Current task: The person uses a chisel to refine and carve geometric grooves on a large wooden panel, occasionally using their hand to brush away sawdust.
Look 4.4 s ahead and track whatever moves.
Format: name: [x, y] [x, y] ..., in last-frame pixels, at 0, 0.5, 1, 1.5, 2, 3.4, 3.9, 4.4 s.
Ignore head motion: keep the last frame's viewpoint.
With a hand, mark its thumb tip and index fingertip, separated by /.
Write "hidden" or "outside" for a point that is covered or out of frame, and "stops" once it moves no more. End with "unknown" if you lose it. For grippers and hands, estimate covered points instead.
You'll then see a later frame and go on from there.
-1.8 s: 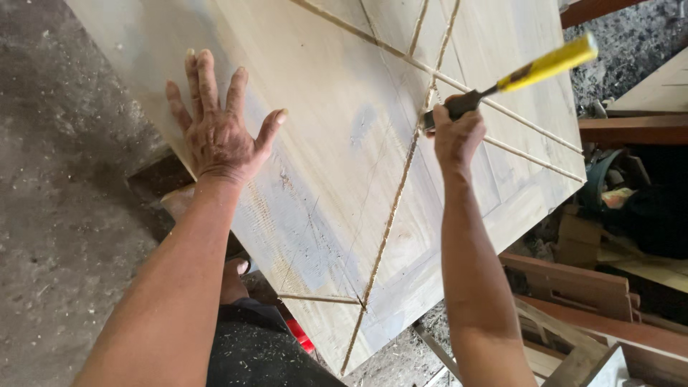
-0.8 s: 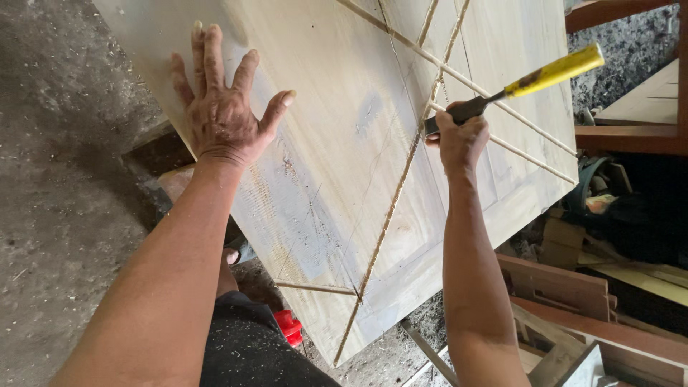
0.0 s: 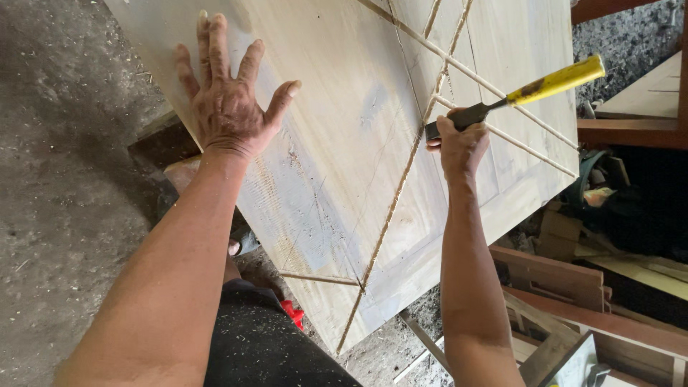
yellow-handled chisel: [511, 100] [509, 113] [507, 124] [503, 138] [497, 155] [477, 216] [468, 251] [482, 227]
left hand: [298, 86]/[257, 46] [300, 84]/[261, 42] [302, 76]/[259, 31] [304, 60]/[259, 14] [305, 55]/[256, 4] unknown
right hand: [441, 118]/[447, 114] [439, 125]/[444, 123] [438, 136]/[442, 134] [435, 145]/[438, 143] [430, 159]/[434, 156] [415, 212]/[418, 208] [413, 243]/[417, 239] [427, 226]/[424, 220]

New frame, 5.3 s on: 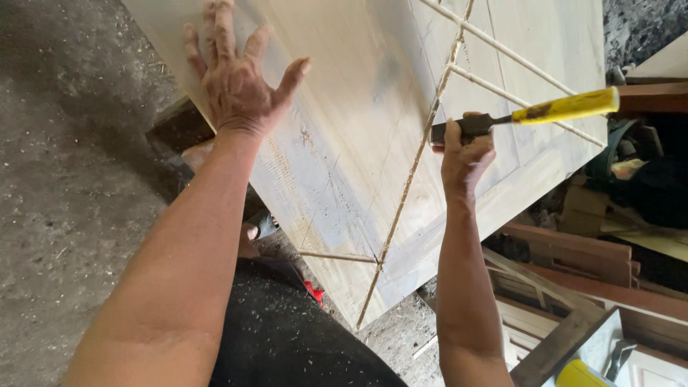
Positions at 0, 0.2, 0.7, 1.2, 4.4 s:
yellow-handled chisel: [517, 117] [515, 130] [510, 130] [512, 141] [461, 242]
left hand: [304, 64]/[262, 25] [308, 57]/[262, 18] [313, 51]/outside [314, 49]/outside [308, 24]/outside
right hand: [451, 121]/[461, 114] [450, 131]/[458, 128] [450, 133]/[456, 129] [447, 140]/[451, 138] [417, 241]/[420, 240]

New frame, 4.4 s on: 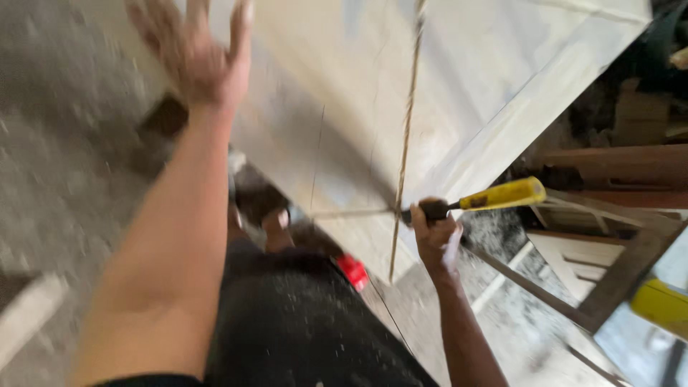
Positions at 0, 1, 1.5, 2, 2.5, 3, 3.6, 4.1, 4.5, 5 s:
yellow-handled chisel: [464, 203] [440, 17] [519, 269] [545, 262] [539, 185] [462, 7] outside outside outside outside
left hand: [243, 15]/outside outside outside [449, 202]/[471, 180] outside outside outside outside outside outside
right hand: [418, 211]/[421, 210] outside [493, 222]/[493, 219] [557, 271]/[551, 262] [492, 161]/[503, 160] [424, 5]/[434, 4] outside outside outside outside

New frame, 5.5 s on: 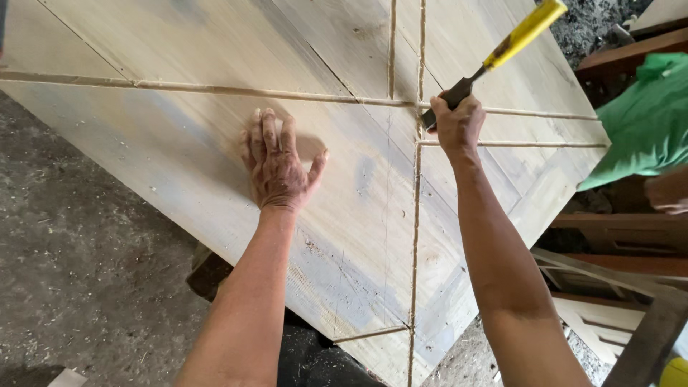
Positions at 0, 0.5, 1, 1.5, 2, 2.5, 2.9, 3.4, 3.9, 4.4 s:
yellow-handled chisel: [488, 65] [487, 87] [478, 98] [490, 103] [484, 108] [490, 124] [514, 116] [477, 91] [467, 81] [477, 105]
right hand: [435, 99]/[440, 100] [432, 109]/[436, 108] [431, 125]/[432, 125] [438, 113]/[439, 113] [434, 121]/[436, 121] [433, 129]/[435, 130] [451, 118]/[453, 117] [433, 103]/[437, 104] [431, 98]/[433, 98] [433, 121]/[430, 124]

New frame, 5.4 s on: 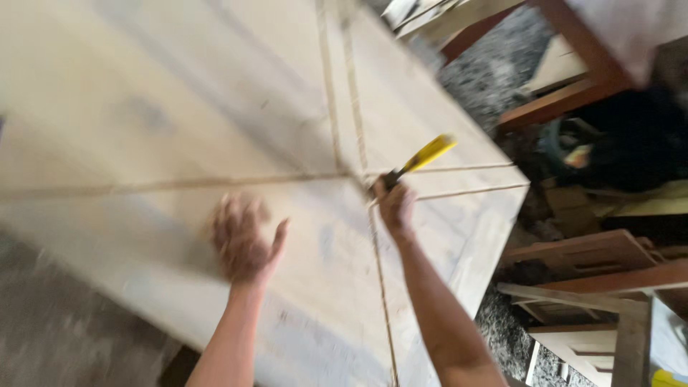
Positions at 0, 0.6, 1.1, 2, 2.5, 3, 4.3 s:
yellow-handled chisel: [407, 168] [393, 193] [458, 175] [420, 174] [413, 104] [409, 109] [350, 147]
left hand: [288, 221]/[254, 198] [288, 230]/[251, 209] [295, 218]/[261, 195] [290, 223]/[256, 198] [287, 227]/[253, 202] [285, 227]/[252, 204] [284, 238]/[248, 220]
right hand: [378, 178]/[380, 179] [372, 197]/[373, 194] [410, 174]/[411, 172] [381, 175]/[383, 174] [374, 124]/[376, 124] [374, 134]/[377, 136] [357, 175]/[357, 180]

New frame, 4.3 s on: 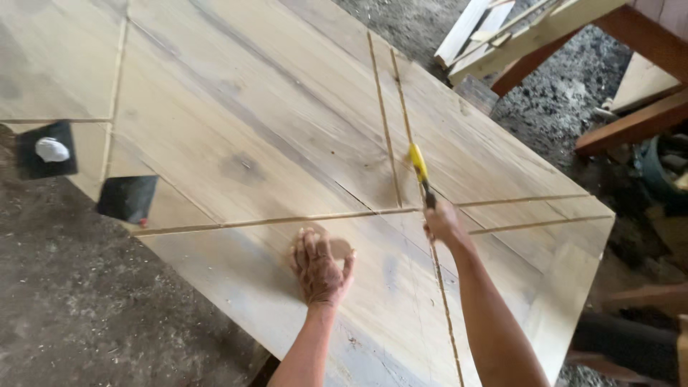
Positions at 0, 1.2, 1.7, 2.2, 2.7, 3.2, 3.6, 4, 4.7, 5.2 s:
yellow-handled chisel: [424, 181] [416, 333] [316, 229] [139, 187] [170, 126] [226, 141] [105, 72] [129, 71] [392, 126] [391, 57]
left hand: [351, 254]/[323, 232] outside outside outside outside [110, 159]/[131, 134] outside [6, 59]/[30, 52] [283, 88]/[278, 77] [286, 90]/[279, 75]
right hand: [427, 208]/[427, 214] [397, 340]/[389, 343] [261, 259]/[267, 236] [88, 205]/[94, 199] [121, 146]/[123, 146] [196, 150]/[193, 163] [80, 89]/[80, 92] [84, 86]/[109, 84] [363, 118]/[365, 118] [364, 71]/[367, 72]

